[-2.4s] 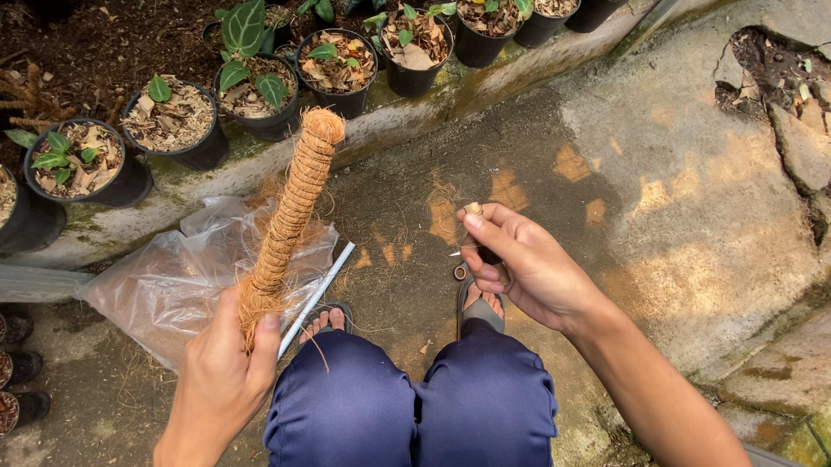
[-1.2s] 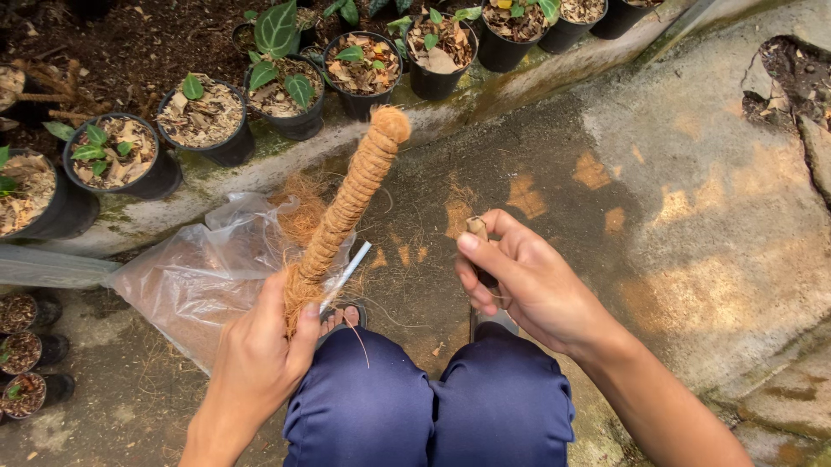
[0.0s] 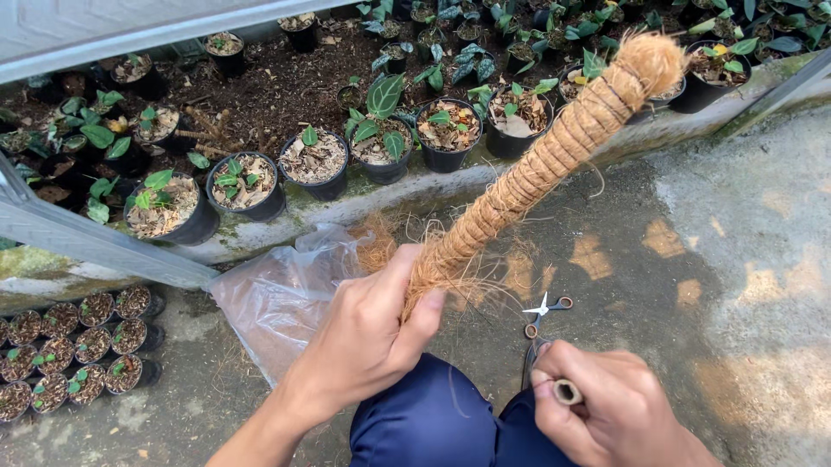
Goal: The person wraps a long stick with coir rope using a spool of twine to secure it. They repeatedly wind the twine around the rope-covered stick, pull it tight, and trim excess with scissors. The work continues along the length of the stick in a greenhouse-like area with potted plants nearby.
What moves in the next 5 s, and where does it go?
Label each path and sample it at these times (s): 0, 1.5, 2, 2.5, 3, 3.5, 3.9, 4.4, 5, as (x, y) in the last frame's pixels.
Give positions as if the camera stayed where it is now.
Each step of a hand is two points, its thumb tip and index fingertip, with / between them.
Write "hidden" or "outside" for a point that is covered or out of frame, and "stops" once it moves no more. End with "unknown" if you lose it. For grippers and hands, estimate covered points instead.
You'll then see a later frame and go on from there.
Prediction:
coir-wrapped white pole: (478, 224) (533, 300) (557, 297) (553, 273) (570, 278) (555, 276) (546, 266) (554, 286) (559, 288)
spool of dark twine: (570, 396) (565, 378) (637, 349) (563, 397) (569, 369) (569, 344) (601, 348) (573, 402) (549, 353)
left hand: (439, 295)/(431, 251) (481, 355)/(445, 336) (493, 358)/(484, 299) (503, 331)/(479, 280) (491, 345)/(490, 323) (487, 343)/(505, 304) (479, 352)/(478, 315) (498, 352)/(500, 306) (462, 361)/(489, 356)
right hand: (542, 383)/(547, 387) (530, 382)/(549, 381) (587, 341)/(597, 359) (528, 373)/(548, 384) (531, 355)/(548, 367) (529, 339)/(530, 311) (553, 342)/(568, 334) (532, 387)/(557, 390) (512, 357)/(502, 338)

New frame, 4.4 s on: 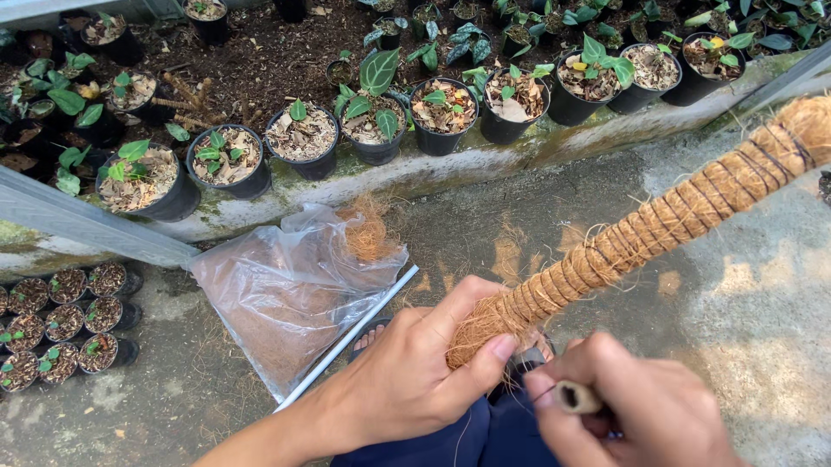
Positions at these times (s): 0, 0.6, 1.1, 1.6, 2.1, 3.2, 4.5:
coir-wrapped white pole: (567, 280) (574, 283) (577, 264) (538, 239) (545, 257) (539, 258) (526, 230)
spool of dark twine: (582, 400) (553, 347) (557, 318) (544, 311) (591, 356) (553, 361) (541, 326)
left hand: (507, 349)/(508, 300) (470, 359)/(495, 351) (471, 314)/(506, 305) (482, 311)/(491, 289) (493, 330)/(489, 288) (469, 303)/(485, 306) (462, 303)/(480, 293)
right hand: (539, 383)/(565, 387) (515, 350)/(505, 331) (520, 326)/(514, 284) (520, 323)/(532, 296) (543, 337)/(576, 310) (516, 345)/(528, 341) (507, 330)/(529, 314)

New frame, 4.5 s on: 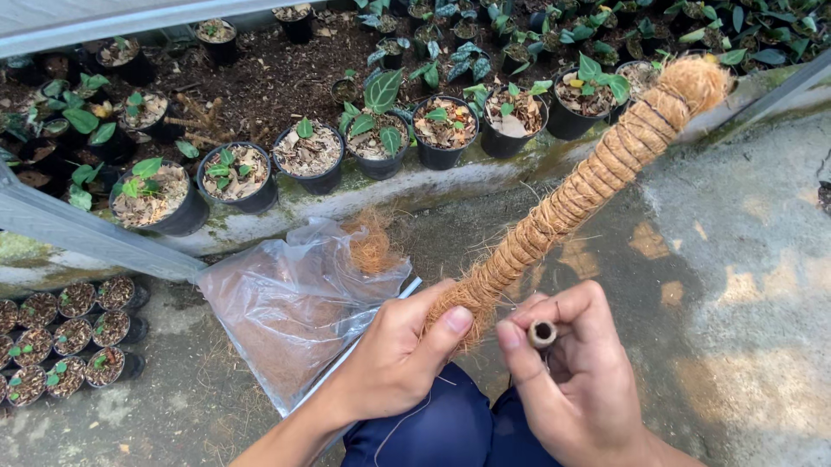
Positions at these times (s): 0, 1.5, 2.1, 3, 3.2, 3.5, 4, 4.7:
coir-wrapped white pole: (526, 244) (508, 245) (480, 242) (489, 237) (452, 220) (462, 224) (469, 233) (548, 413)
spool of dark twine: (541, 336) (556, 304) (534, 311) (515, 282) (537, 293) (539, 318) (563, 355) (544, 327)
left hand: (466, 314)/(483, 304) (469, 301)/(484, 319) (431, 294)/(443, 338) (449, 290)/(465, 287) (417, 272)/(439, 281) (426, 277)/(444, 266) (430, 294)/(459, 294) (499, 437)/(460, 409)
right hand: (509, 339)/(530, 324) (526, 312)/(536, 296) (495, 316)/(519, 313) (492, 292)/(491, 283) (507, 300)/(518, 300) (488, 314)/(513, 312) (510, 336)/(550, 373) (514, 366)/(575, 350)

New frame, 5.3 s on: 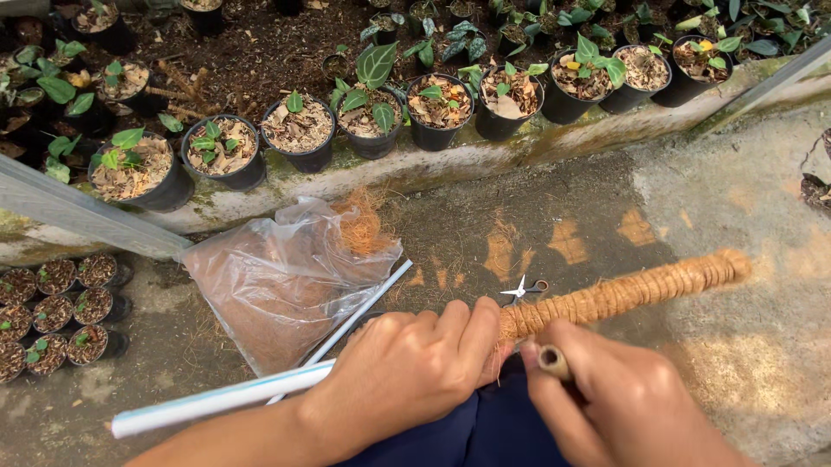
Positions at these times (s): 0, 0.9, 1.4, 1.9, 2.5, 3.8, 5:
coir-wrapped white pole: (545, 314) (540, 237) (516, 230) (508, 200) (519, 225) (507, 214) (519, 222)
spool of dark twine: (556, 363) (535, 326) (530, 276) (563, 281) (558, 278) (553, 331) (559, 331)
left hand: (503, 342)/(467, 325) (468, 283)/(470, 317) (452, 257)/(484, 324) (449, 260)/(479, 280) (429, 285)/(450, 329) (461, 291)/(469, 274) (467, 298)/(469, 289)
right hand: (536, 366)/(545, 363) (499, 310)/(511, 324) (489, 297)/(475, 248) (511, 280)/(523, 275) (493, 295)/(507, 283) (490, 294)/(500, 263) (504, 303)/(527, 285)

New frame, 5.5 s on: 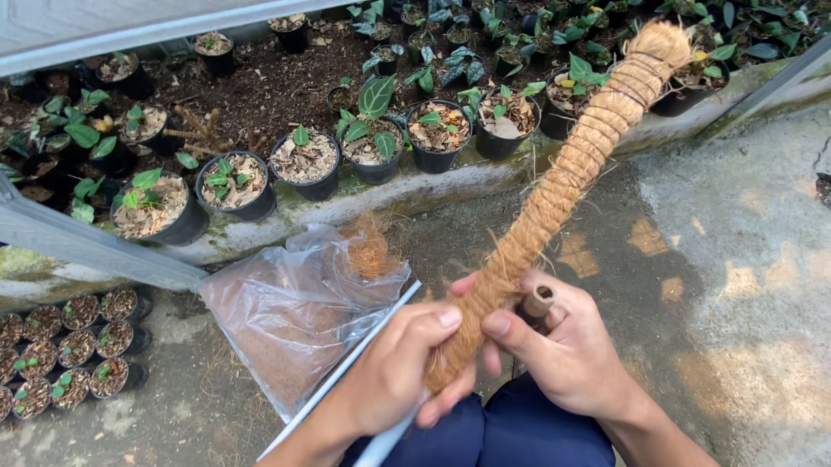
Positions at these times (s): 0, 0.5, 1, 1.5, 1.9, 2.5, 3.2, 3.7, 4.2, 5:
coir-wrapped white pole: (513, 259) (496, 232) (497, 256) (537, 257) (479, 227) (521, 276) (505, 249) (492, 242) (516, 229) (492, 258)
spool of dark twine: (535, 306) (550, 314) (535, 315) (538, 309) (549, 312) (540, 332) (553, 327) (520, 316) (514, 299) (521, 324)
left hand: (452, 315)/(484, 367) (450, 302)/(455, 299) (420, 313)/(469, 326) (455, 333)/(467, 318) (436, 297)/(453, 298) (437, 314)/(463, 381) (469, 321)/(464, 302) (444, 321)/(465, 325) (449, 322)/(460, 314) (402, 347)/(444, 372)
right hand: (488, 318)/(466, 287) (504, 321)/(518, 318) (481, 329)/(498, 327) (488, 317)/(490, 282) (507, 322)/(516, 317) (496, 349)/(475, 306) (506, 327)/(522, 333) (476, 321)/(490, 323) (470, 305)/(462, 265) (475, 346)/(465, 289)

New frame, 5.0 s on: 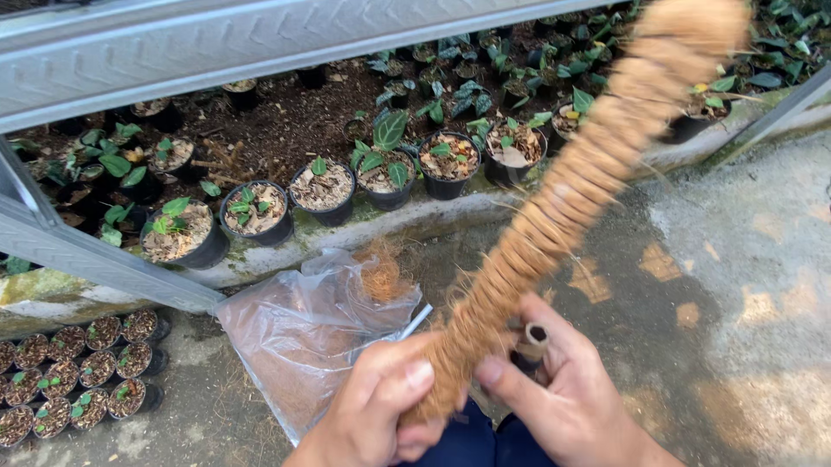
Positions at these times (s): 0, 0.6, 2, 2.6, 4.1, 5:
coir-wrapped white pole: (503, 283) (513, 267) (501, 254) (527, 302) (520, 286) (484, 286)
spool of dark twine: (531, 346) (529, 332) (547, 315) (552, 345) (541, 335) (508, 333)
left hand: (418, 367)/(458, 393) (466, 349)/(490, 342) (466, 326)/(486, 341) (467, 360)/(506, 406) (476, 367)/(483, 350) (429, 356)/(456, 396)
right hand: (487, 368)/(477, 313) (498, 339)/(496, 329) (513, 330)/(509, 329) (508, 370)/(481, 333) (497, 353)/(493, 330) (472, 362)/(442, 324)

